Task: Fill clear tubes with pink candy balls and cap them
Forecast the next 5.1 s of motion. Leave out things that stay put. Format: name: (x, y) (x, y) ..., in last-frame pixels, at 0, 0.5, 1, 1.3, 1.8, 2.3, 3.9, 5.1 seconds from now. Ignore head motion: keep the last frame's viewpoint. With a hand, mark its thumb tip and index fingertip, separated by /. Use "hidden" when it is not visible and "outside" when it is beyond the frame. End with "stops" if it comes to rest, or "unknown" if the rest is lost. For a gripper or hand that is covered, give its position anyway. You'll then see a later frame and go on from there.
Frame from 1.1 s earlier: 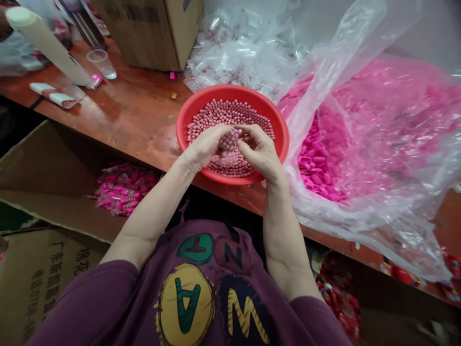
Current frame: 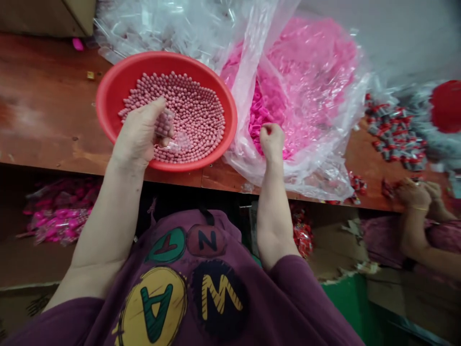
clear plastic tube: (165, 123) (163, 120) (163, 120) (174, 129) (186, 121) (185, 127) outside hidden
clear plastic tube: hidden hidden hidden hidden hidden hidden (178, 142) (204, 123)
pink plastic cap: hidden hidden hidden (255, 118) (190, 111) (187, 119) outside hidden
left hand: (165, 93)/(173, 114) (155, 82)/(167, 115) (158, 89)/(168, 112) (179, 113)/(182, 116) (192, 122)/(195, 118) (191, 123)/(193, 125) (57, 115)/(69, 108) (193, 129)/(197, 131)
right hand: (259, 127)/(255, 125) (252, 131)/(254, 126) (254, 130)/(255, 126) (249, 121)/(255, 116) (194, 111)/(188, 108) (193, 124)/(179, 120) (175, 148)/(170, 135) (271, 133)/(264, 134)

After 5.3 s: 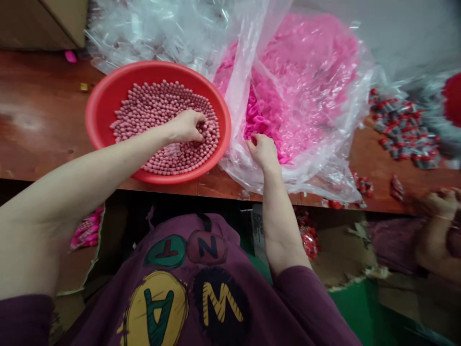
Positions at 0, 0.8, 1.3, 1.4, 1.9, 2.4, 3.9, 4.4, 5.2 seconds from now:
clear plastic tube: (202, 127) (166, 131) (167, 136) (167, 139) (144, 120) (163, 118) (154, 120) (160, 125) (166, 128)
pink plastic cap: hidden (193, 108) (129, 125) (129, 125) (129, 125) hidden (138, 109) (146, 116) (160, 119)
left hand: (201, 140)/(205, 136) (166, 137)/(169, 122) (165, 142)/(170, 136) (166, 141)/(170, 136) (142, 124)/(141, 106) (155, 119)/(153, 111) (155, 114)/(156, 116) (158, 120)/(160, 120) (166, 123)/(162, 124)
right hand: (248, 142)/(248, 143) (221, 120)/(217, 113) (175, 145)/(167, 129) (170, 148)/(170, 133) (184, 116)/(186, 122) (175, 117)/(175, 119) (154, 110)/(147, 110) (155, 121)/(155, 125) (165, 142)/(159, 112)

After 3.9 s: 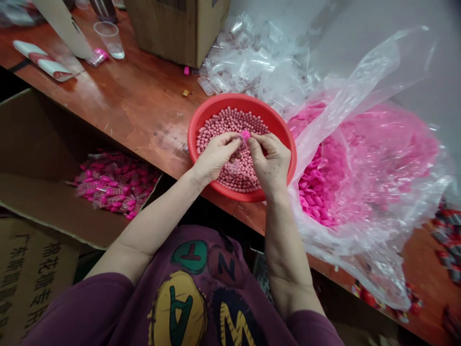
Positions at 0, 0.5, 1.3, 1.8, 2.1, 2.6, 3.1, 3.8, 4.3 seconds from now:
clear plastic tube: (241, 143) (242, 148) (243, 152) (242, 152) (252, 152) stops
clear plastic tube: hidden hidden hidden hidden (231, 163) (253, 154) (263, 155) (271, 159) (276, 163)
left hand: (242, 139)/(246, 142) (240, 143)/(245, 145) (248, 149)/(249, 150) (239, 141)/(242, 141) (228, 133)/(230, 128) (243, 160)/(258, 146) (254, 155)/(261, 152) (232, 161)/(233, 163) (268, 171)/(269, 169)
right hand: (248, 137)/(243, 135) (245, 146)/(240, 147) (232, 161)/(243, 137) (232, 157)/(241, 138) (225, 165)/(232, 161) (256, 143)/(252, 147) (258, 152)/(256, 149) (306, 166)/(294, 164) (305, 173)/(300, 169)

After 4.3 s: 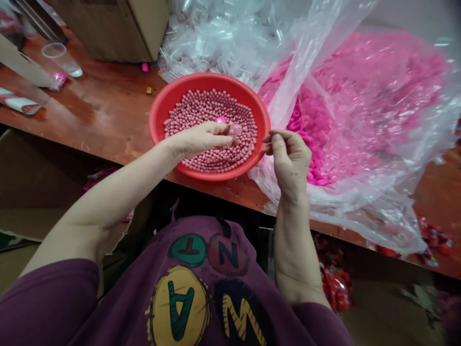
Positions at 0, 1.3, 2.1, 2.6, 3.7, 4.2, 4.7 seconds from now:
clear plastic tube: (233, 131) (210, 136) (204, 140) (206, 143) (213, 138) (213, 134) (209, 135)
pink plastic cap: hidden hidden hidden hidden (251, 126) (215, 114) (208, 122)
left hand: (234, 143)/(235, 141) (210, 120)/(219, 133) (213, 126)/(212, 133) (218, 127)/(211, 133) (220, 140)/(219, 133) (219, 133)/(219, 127) (215, 131)/(213, 133)
right hand: (273, 134)/(269, 132) (217, 139)/(226, 135) (308, 130)/(305, 129) (287, 149)/(294, 146) (263, 128)/(266, 120) (226, 117)/(224, 110) (216, 126)/(210, 128)

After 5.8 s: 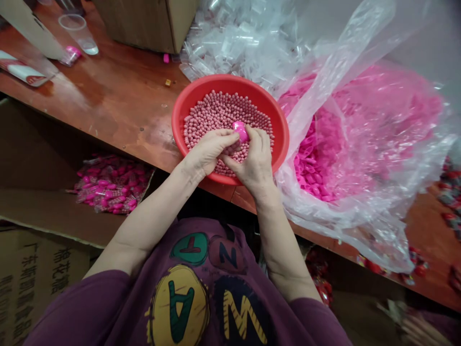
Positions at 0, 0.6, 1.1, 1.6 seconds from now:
left hand: (243, 134)/(243, 138) (246, 145)/(249, 133) (247, 137)/(251, 143) (248, 139)/(246, 146)

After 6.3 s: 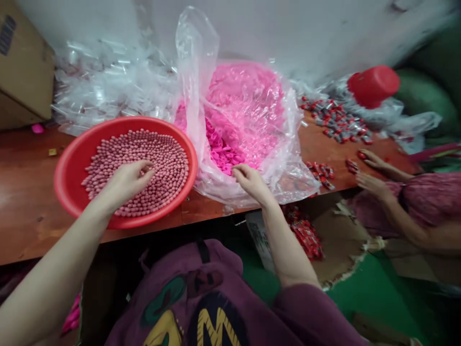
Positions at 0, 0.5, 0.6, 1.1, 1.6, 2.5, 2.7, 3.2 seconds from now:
red bowl of pink candy balls: (126, 171) (126, 171) (126, 171) (126, 171) (126, 171) (132, 163) (129, 164) (124, 165)
handful of clear plastic tubes: hidden hidden hidden hidden hidden hidden (92, 101) (145, 157)

